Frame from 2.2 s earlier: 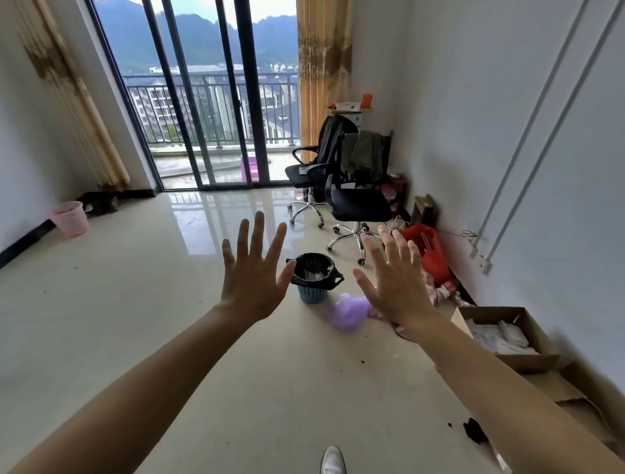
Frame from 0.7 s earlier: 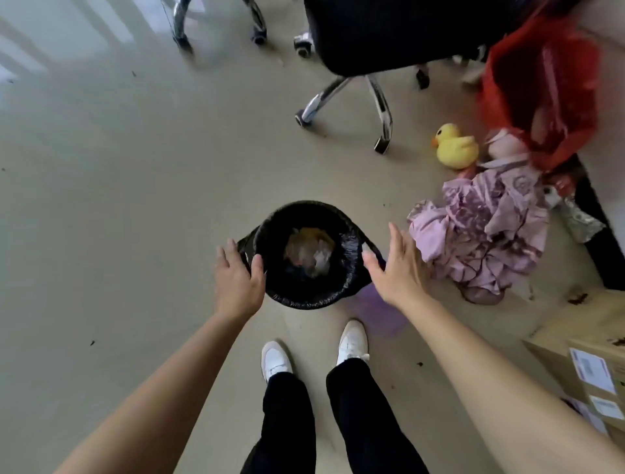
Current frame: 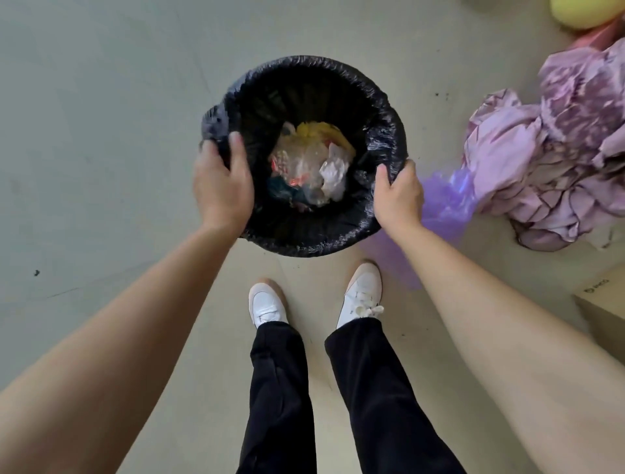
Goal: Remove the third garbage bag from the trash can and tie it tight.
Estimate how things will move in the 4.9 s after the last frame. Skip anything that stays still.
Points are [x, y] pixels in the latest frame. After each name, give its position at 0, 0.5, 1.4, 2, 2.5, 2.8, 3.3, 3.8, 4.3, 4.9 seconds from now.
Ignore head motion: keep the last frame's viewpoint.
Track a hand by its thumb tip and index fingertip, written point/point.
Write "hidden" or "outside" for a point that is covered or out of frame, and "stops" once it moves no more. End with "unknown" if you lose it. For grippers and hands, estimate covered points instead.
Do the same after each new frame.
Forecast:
black plastic garbage bag: [309, 156] [321, 160] hidden hidden outside outside [60, 277] [42, 240] [51, 212] [104, 222]
left hand: [231, 134]/[232, 157] [287, 135]/[281, 145] unknown
right hand: [385, 165]/[393, 170] [391, 172]/[406, 188] unknown

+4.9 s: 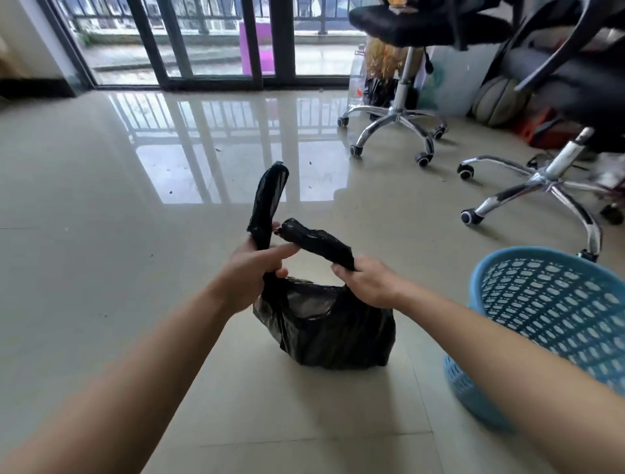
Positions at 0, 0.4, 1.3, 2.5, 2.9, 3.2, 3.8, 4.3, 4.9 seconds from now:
black plastic garbage bag: [327, 318] [302, 327] [323, 345] [289, 330] [294, 329] [294, 328] [310, 306] [308, 301] [312, 307]
left hand: [295, 251]/[288, 232] [261, 229]/[249, 236] [308, 247]/[315, 271] [289, 260]/[296, 257] [279, 236]/[287, 235] [277, 226]/[294, 227] [228, 248]/[249, 260] [283, 244]/[281, 251] [249, 287]/[261, 297]
right hand: [333, 264]/[344, 281] [334, 277]/[348, 291] [316, 248]/[323, 214] [320, 276]/[325, 288] [321, 287]/[316, 299] [335, 227]/[319, 237] [385, 220]/[366, 238] [328, 244]/[326, 256] [378, 273]/[379, 288]

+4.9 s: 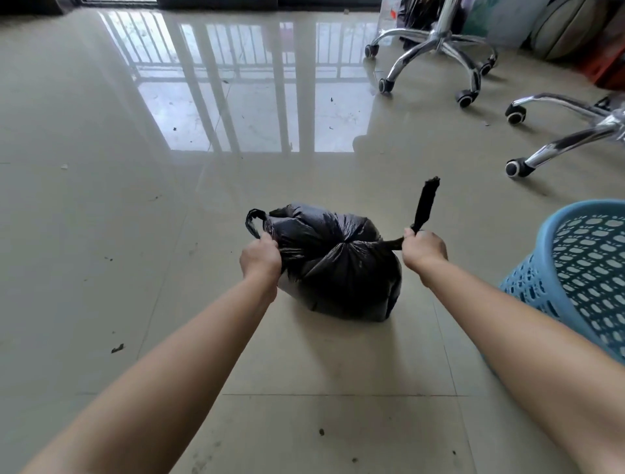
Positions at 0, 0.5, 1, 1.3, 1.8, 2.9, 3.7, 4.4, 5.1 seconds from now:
black plastic garbage bag: [334, 261] [341, 259] [336, 247] [334, 299] [331, 311] [323, 279] [321, 303] [329, 301] [308, 305]
left hand: [263, 236]/[277, 248] [302, 233]/[300, 227] [296, 185]/[306, 199] [313, 250]/[315, 239] [325, 231]/[335, 237] [308, 224]/[278, 223] [310, 257]/[295, 244] [305, 239]/[316, 227] [301, 254]/[300, 241]
right hand: [412, 227]/[410, 243] [373, 228]/[373, 237] [358, 194]/[350, 205] [348, 241]/[353, 251] [335, 253]/[336, 260] [365, 204]/[367, 221] [331, 266]/[325, 252] [326, 266]/[323, 252] [336, 256]/[334, 252]

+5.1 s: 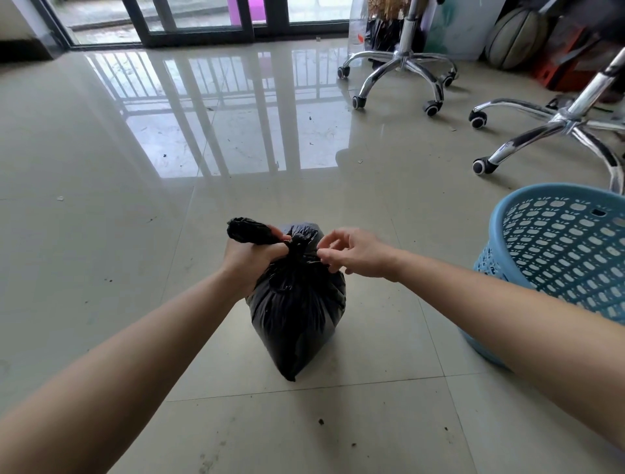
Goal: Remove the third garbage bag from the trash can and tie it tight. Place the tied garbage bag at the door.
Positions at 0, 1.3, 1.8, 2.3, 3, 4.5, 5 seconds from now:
black plastic garbage bag: [297, 298] [322, 286] [317, 221] hidden hidden hidden hidden
left hand: [287, 253]/[285, 241] [292, 252]/[274, 259] [284, 200]/[292, 204] unknown
right hand: [318, 252]/[317, 250] [349, 258]/[370, 252] [343, 201]/[346, 195] unknown

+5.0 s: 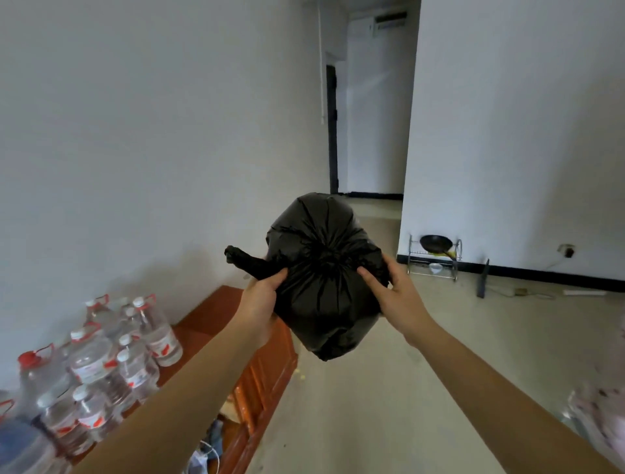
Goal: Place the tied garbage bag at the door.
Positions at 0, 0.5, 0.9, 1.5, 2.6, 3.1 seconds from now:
black plastic garbage bag: [325, 275] [327, 206] [335, 175] [336, 153] [329, 160] [328, 201]
left hand: [287, 268]/[286, 259] [307, 204]/[305, 200] [322, 174]/[321, 173] [328, 151]/[329, 148] [323, 159]/[323, 159] [322, 200]/[323, 202]
right hand: [359, 268]/[364, 250] [345, 200]/[347, 192] [348, 172]/[349, 165] [347, 152]/[347, 151] [336, 161]/[336, 161] [335, 202]/[335, 202]

